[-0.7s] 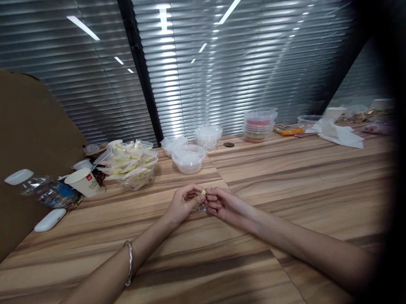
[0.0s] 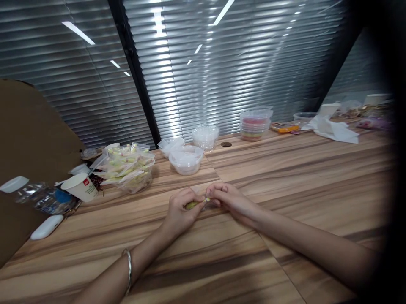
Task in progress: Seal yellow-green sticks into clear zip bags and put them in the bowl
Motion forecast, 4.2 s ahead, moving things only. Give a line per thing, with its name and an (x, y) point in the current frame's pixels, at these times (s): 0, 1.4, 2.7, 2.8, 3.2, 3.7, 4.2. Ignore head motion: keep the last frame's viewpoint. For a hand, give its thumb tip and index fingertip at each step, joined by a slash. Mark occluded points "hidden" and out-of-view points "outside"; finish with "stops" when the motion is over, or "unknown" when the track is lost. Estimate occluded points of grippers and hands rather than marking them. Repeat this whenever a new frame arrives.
yellow-green stick: (195, 203) (192, 200) (197, 197) (197, 196) (199, 203) (202, 187) (207, 189)
small clear zip bag: (198, 205) (198, 204) (183, 187) (183, 187) (183, 187) (187, 194) (192, 192)
left hand: (205, 202)/(206, 206) (197, 191)/(196, 193) (203, 198)/(203, 196) (203, 197)/(203, 195) (201, 191)/(200, 194) (189, 192)/(182, 184) (196, 199)/(190, 178)
right hand: (208, 194)/(209, 198) (212, 199)/(201, 196) (208, 194)/(209, 200) (208, 195)/(207, 197) (207, 196)/(203, 189) (212, 187)/(213, 185) (215, 181)/(213, 182)

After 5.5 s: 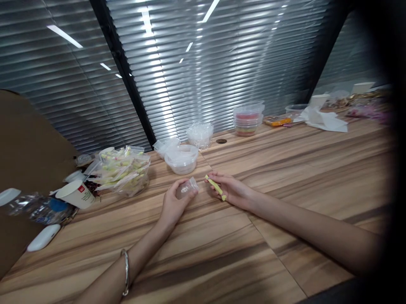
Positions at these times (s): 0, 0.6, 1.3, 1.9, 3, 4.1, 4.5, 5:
yellow-green stick: (216, 187) (209, 194) (206, 196) (204, 194) (206, 188) (212, 179) (210, 180) (204, 188)
left hand: (196, 191)/(191, 182) (194, 191)/(195, 183) (196, 194)/(198, 192) (195, 193)/(197, 191) (198, 196)/(202, 197) (193, 188)/(202, 178) (190, 186)/(202, 175) (194, 188)/(205, 184)
right hand: (212, 177)/(211, 176) (205, 191)/(204, 188) (203, 197)/(201, 190) (204, 194)/(202, 191) (207, 189)/(209, 197) (214, 184)/(210, 184) (215, 186)/(205, 181) (215, 190)/(204, 188)

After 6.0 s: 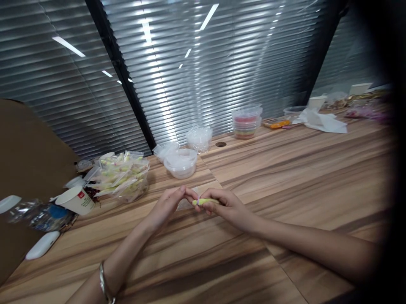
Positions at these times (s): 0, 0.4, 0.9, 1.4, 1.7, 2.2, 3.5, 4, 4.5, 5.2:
yellow-green stick: (206, 202) (209, 183) (209, 182) (208, 180) (207, 180) (204, 189) (194, 187) (199, 188) (200, 188) (199, 183)
small clear zip bag: (188, 202) (188, 202) (192, 200) (191, 199) (191, 205) (196, 211) (192, 208) (197, 209) (198, 204) (199, 201)
left hand: (185, 186)/(198, 200) (179, 182)/(182, 186) (196, 208)/(194, 185) (191, 192)/(197, 185) (189, 189)/(206, 195) (193, 193)/(210, 200) (189, 191)/(204, 197) (193, 193)/(205, 197) (194, 194)/(205, 197) (204, 208)/(207, 201)
right hand: (203, 203)/(198, 208) (213, 184)/(216, 190) (211, 180)/(208, 179) (214, 178)/(216, 169) (213, 178)/(216, 171) (208, 186)/(211, 180) (203, 195)/(200, 193) (205, 192)/(206, 197) (206, 188)/(205, 184) (208, 182)/(209, 179)

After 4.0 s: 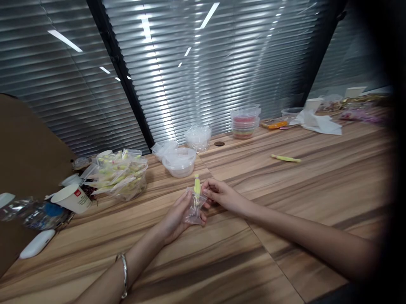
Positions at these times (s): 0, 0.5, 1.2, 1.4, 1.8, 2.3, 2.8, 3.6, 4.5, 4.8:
yellow-green stick: (197, 187) (198, 187) (198, 182) (197, 182) (197, 183) (202, 188) (201, 184) (207, 184) (197, 196) (200, 201)
small clear zip bag: (195, 208) (196, 203) (197, 199) (196, 199) (197, 199) (201, 207) (197, 204) (196, 204) (199, 207) (200, 208)
left hand: (191, 191)/(203, 196) (192, 193)/(203, 196) (202, 207)/(206, 200) (208, 215)/(205, 199) (208, 213)/(204, 199) (203, 205)/(209, 204) (185, 189)/(208, 204) (188, 191)/(208, 202) (191, 194)/(210, 206) (193, 195)/(211, 206)
right hand: (203, 191)/(204, 196) (204, 187)/(203, 183) (206, 181)/(207, 178) (205, 183)/(205, 180) (206, 183)/(205, 179) (205, 186)/(203, 180) (207, 179)/(206, 180) (211, 173)/(213, 179) (205, 187)/(204, 183) (204, 189)/(201, 181)

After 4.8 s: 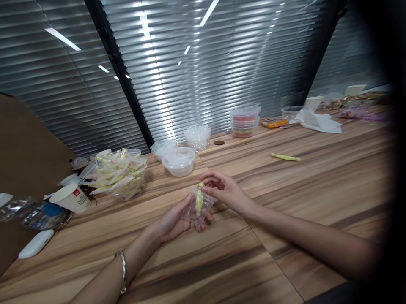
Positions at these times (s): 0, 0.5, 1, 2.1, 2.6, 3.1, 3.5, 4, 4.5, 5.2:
yellow-green stick: (199, 200) (193, 204) (189, 211) (192, 208) (190, 201) (191, 204) (187, 205) (187, 210) (186, 218) (186, 228)
small clear zip bag: (199, 207) (193, 205) (191, 211) (193, 205) (191, 200) (191, 203) (187, 205) (186, 210) (188, 216) (189, 226)
yellow-green stick: (286, 157) (286, 157) (286, 157) (286, 157) (286, 157) (248, 169) (227, 176) (206, 182) (203, 185) (205, 219)
left hand: (193, 194)/(211, 205) (189, 190)/(205, 201) (188, 192)/(201, 200) (192, 195)/(196, 187) (183, 188)/(185, 182) (179, 184)/(190, 183) (178, 186)/(189, 184) (181, 191)/(191, 186) (184, 196)/(197, 188) (185, 196)/(207, 210)
right hand: (203, 188)/(200, 180) (201, 194)/(194, 189) (200, 209)/(188, 194) (224, 165)/(220, 156) unknown

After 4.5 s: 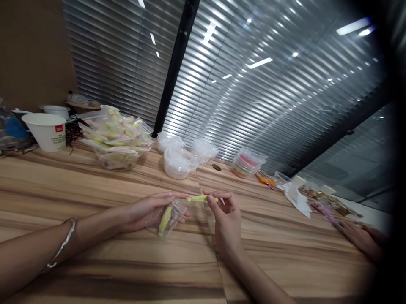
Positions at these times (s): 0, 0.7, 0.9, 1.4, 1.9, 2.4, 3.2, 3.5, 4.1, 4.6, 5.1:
yellow-green stick: (165, 220) (162, 232) (160, 232) (168, 227) (183, 192) (181, 195) (179, 201) (180, 202) (182, 206) (183, 211) (180, 201)
small clear zip bag: (168, 219) (166, 230) (163, 231) (165, 227) (184, 192) (183, 194) (182, 198) (183, 200) (186, 207) (186, 214) (184, 202)
yellow-green stick: (200, 198) (194, 234) (195, 230) (197, 220) (209, 206) (210, 209) (207, 209) (209, 210) (207, 209) (207, 211) (209, 218)
left hand: (176, 198)/(188, 196) (178, 198)/(192, 224) (179, 200)/(191, 228) (179, 200)/(191, 202) (171, 183)/(179, 184) (173, 192)/(176, 189) (176, 193)/(182, 192) (176, 197)/(182, 195) (180, 203)/(187, 203) (183, 217)/(188, 215) (182, 208)/(188, 200)
right hand: (211, 198)/(216, 198) (190, 214)/(179, 213) (189, 217)/(177, 213) (183, 218)/(182, 214) (199, 200)/(199, 201) (197, 203)/(194, 195) (197, 204)/(192, 203) (197, 204)/(194, 203) (195, 205)/(196, 201) (197, 206)/(195, 206) (206, 201)/(200, 192)

